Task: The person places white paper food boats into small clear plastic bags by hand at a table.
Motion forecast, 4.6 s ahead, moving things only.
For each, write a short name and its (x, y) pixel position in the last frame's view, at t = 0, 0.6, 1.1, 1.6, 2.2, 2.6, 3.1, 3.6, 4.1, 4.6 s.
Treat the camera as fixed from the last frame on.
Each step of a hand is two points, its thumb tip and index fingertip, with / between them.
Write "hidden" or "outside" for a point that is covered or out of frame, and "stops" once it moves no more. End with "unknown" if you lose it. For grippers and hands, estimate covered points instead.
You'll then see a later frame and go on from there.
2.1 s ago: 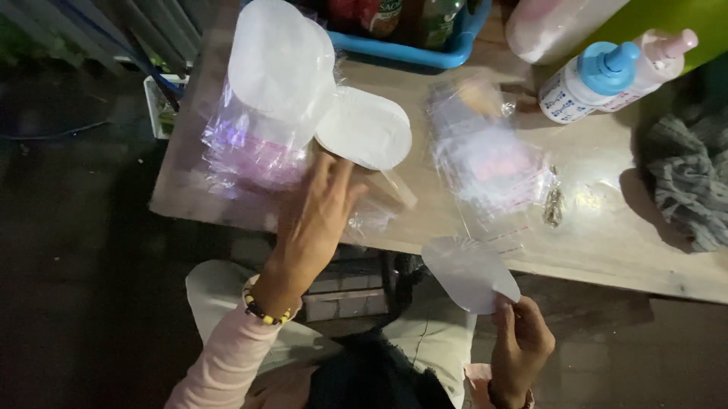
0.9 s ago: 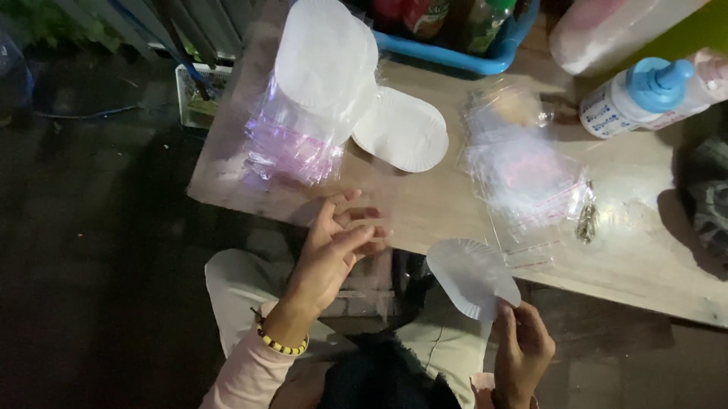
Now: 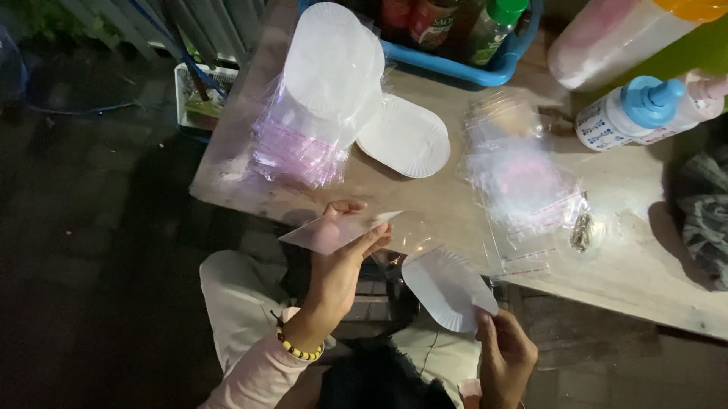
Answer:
white paper food boat: (448, 290) (437, 287) (424, 277) (410, 257) (400, 256) (405, 267) (413, 271) (424, 276) (414, 268) (410, 266)
small clear plastic bag: (358, 236) (382, 243) (386, 243) (398, 246) (395, 250) (402, 260) (409, 267) (424, 274) (416, 269) (415, 271)
left hand: (381, 228)/(359, 210) (382, 228)/(360, 213) (382, 229)/(360, 215) (395, 242)/(376, 225) (387, 241)/(376, 227) (397, 254)/(376, 230) (406, 268)/(396, 247) (394, 265)/(397, 233) (392, 267)/(390, 237) (395, 269)/(392, 244)
right hand: (483, 315)/(477, 318) (473, 315)/(467, 323) (461, 311)/(456, 309) (445, 287)/(440, 281) (439, 281)/(431, 268) (439, 277)/(441, 264) (427, 278)/(435, 261) (425, 276)/(432, 273) (428, 282)/(435, 281) (429, 284)/(437, 293)

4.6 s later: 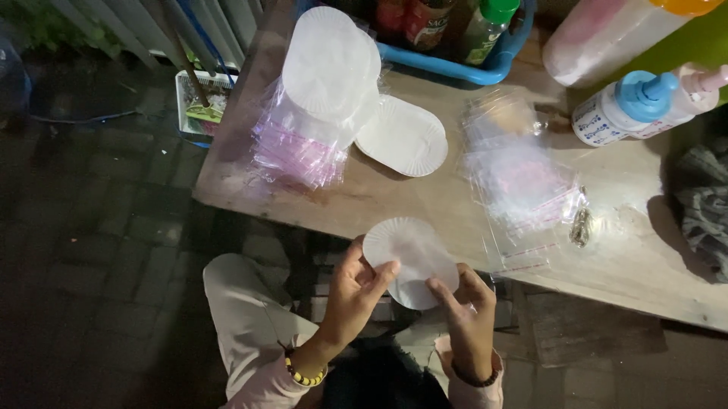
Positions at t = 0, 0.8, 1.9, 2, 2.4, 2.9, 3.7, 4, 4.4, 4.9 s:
white paper food boat: (411, 262) (411, 245) (340, 78) (338, 72) (336, 61) stops
small clear plastic bag: (415, 267) (420, 257) (329, 103) (328, 100) (325, 88) stops
white paper food boat: (402, 136) (402, 136) (402, 136) (402, 136) (402, 136) (402, 136) (402, 136) (402, 136) (402, 136) (425, 145)
small clear plastic bag: hidden hidden hidden hidden (525, 186) (524, 192) (534, 196) (443, 295) (392, 268) (390, 266)
left hand: (396, 266)/(392, 241) (409, 280)/(401, 249) (356, 116)/(350, 66) (355, 113)/(349, 63) (365, 134)/(367, 72) (440, 313)/(457, 306) (433, 315)/(448, 301) (425, 312)/(430, 262) (383, 272)/(379, 262) (377, 276)/(378, 266)
right hand: (429, 280)/(438, 289) (433, 277)/(448, 287) (489, 292)/(481, 281) (524, 265)/(522, 262) (528, 214)/(550, 189) (533, 216)/(569, 198) (583, 216)/(585, 217) (464, 270)/(468, 264) (453, 182)/(469, 171) (456, 161)/(471, 183)

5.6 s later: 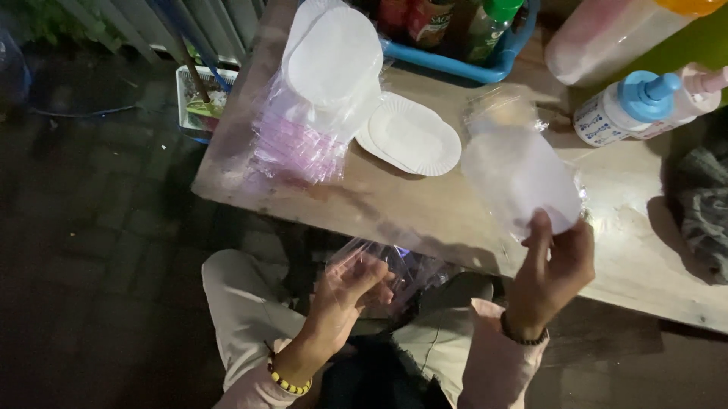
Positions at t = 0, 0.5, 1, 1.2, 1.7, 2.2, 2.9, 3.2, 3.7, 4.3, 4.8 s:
white paper food boat: (523, 182) (530, 252) (500, 318) (450, 329) (441, 300) (431, 274) (409, 250) (405, 259) (402, 258) (443, 274) (391, 274)
small clear plastic bag: (381, 273) (376, 258) (365, 233) (370, 229) (362, 224) (361, 219) (373, 218) (372, 224) (377, 240) (386, 239) (371, 256)
left hand: (382, 269)/(381, 272) (397, 266)/(388, 230) (394, 241)/(377, 224) (397, 237)/(369, 227) (391, 231)/(373, 214) (390, 232)/(375, 210) (401, 244)/(389, 219) (372, 228)/(362, 221) (376, 235)/(386, 234) (353, 262)/(367, 229) (370, 248)/(362, 233)
right hand: (541, 215)/(546, 219) (548, 274)/(548, 285) (531, 349)/(546, 332) (495, 370)/(497, 359) (465, 339)/(464, 338) (468, 321)/(454, 307) (429, 297)/(422, 283) (425, 298)/(418, 290) (442, 323)/(472, 262) (435, 269)/(438, 251) (407, 286)/(410, 277)

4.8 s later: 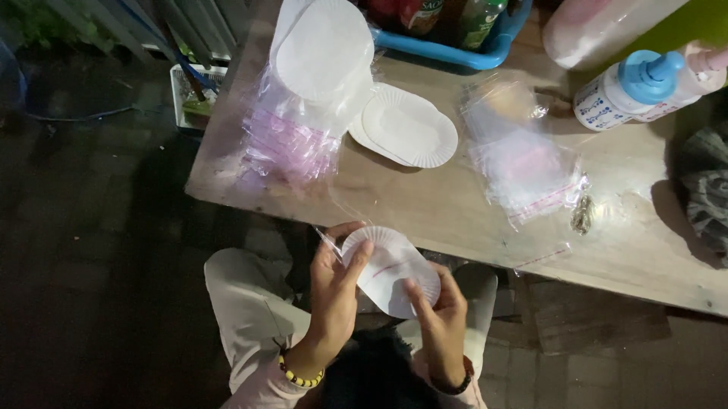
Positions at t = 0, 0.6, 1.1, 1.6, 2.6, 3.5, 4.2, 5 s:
white paper food boat: (390, 270) (397, 266) (398, 266) (408, 276) (417, 274) (408, 278) (406, 270) (406, 271)
small clear plastic bag: (370, 252) (376, 252) (380, 251) (392, 263) (400, 256) (399, 266) (401, 268) (405, 270)
left hand: (368, 244)/(360, 229) (369, 242)/(361, 225) (376, 246)/(374, 235) (394, 257)/(392, 248) (394, 274)/(391, 229) (370, 256)/(363, 210) (381, 259)/(368, 210) (387, 262)/(376, 215)
right hand: (407, 281)/(410, 272) (424, 273)/(423, 267) (421, 261)/(428, 241) (418, 264)/(421, 264) (428, 256)/(431, 262) (413, 270)/(421, 275) (417, 271)/(423, 274) (424, 272)/(434, 280)

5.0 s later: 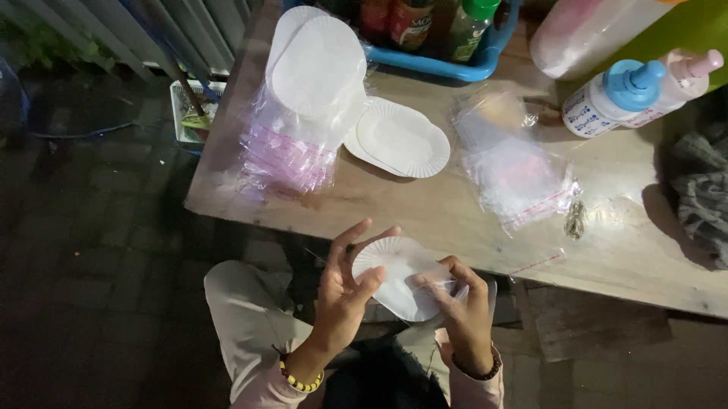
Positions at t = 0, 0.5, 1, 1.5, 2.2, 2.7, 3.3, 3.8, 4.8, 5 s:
white paper food boat: (402, 278) (396, 270) (395, 248) (391, 251) (405, 252) (404, 254) (409, 250) (410, 254) (404, 248) (398, 247)
small clear plastic bag: (400, 277) (398, 271) (399, 256) (398, 259) (408, 256) (409, 258) (415, 258) (419, 264) (416, 261) (410, 258)
left hand: (381, 270)/(370, 225) (382, 268)/(367, 220) (382, 263)/(368, 230) (372, 241)/(371, 228) (397, 267)/(384, 227) (395, 269)/(385, 232) (400, 270)/(387, 240) (404, 283)/(397, 251) (406, 288)/(399, 252) (396, 281)/(394, 254)
right hand: (420, 279)/(430, 287) (416, 282)/(418, 274) (418, 278)/(417, 277) (412, 279)/(411, 276) (417, 270)/(430, 291) (419, 269)/(427, 279) (410, 272)/(418, 258) stops

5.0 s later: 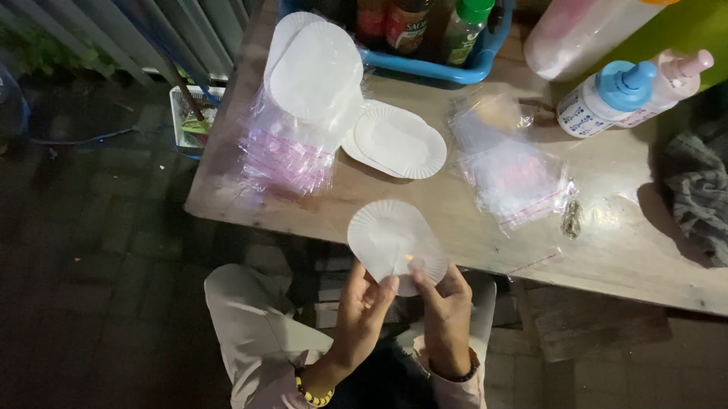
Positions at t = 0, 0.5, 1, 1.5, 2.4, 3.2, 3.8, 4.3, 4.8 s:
white paper food boat: (396, 247) (401, 246) (246, 77) (316, 68) (309, 67) stops
small clear plastic bag: (407, 258) (414, 259) (257, 101) (308, 98) (300, 95) stops
white paper food boat: (400, 140) (400, 140) (400, 140) (400, 140) (400, 140) (400, 140) (418, 139) (475, 231) (442, 283)
small clear plastic bag: hidden hidden hidden (515, 176) (513, 199) (367, 266) (349, 255) (335, 243) (347, 238)
left hand: (394, 280)/(392, 254) (399, 284)/(399, 255) (262, 125)/(253, 89) (318, 85)/(309, 27) (406, 289)/(425, 271) (383, 280)/(377, 258) (370, 263)/(366, 253) (364, 249)/(363, 249) (369, 239)/(361, 240)
right hand: (414, 270)/(414, 261) (412, 272)/(410, 269) (437, 294)/(436, 258) (443, 300)/(442, 273) (520, 226)/(522, 216) (443, 162)/(463, 151) (461, 165)/(461, 174) (515, 268)/(507, 271) (487, 306)/(478, 306)

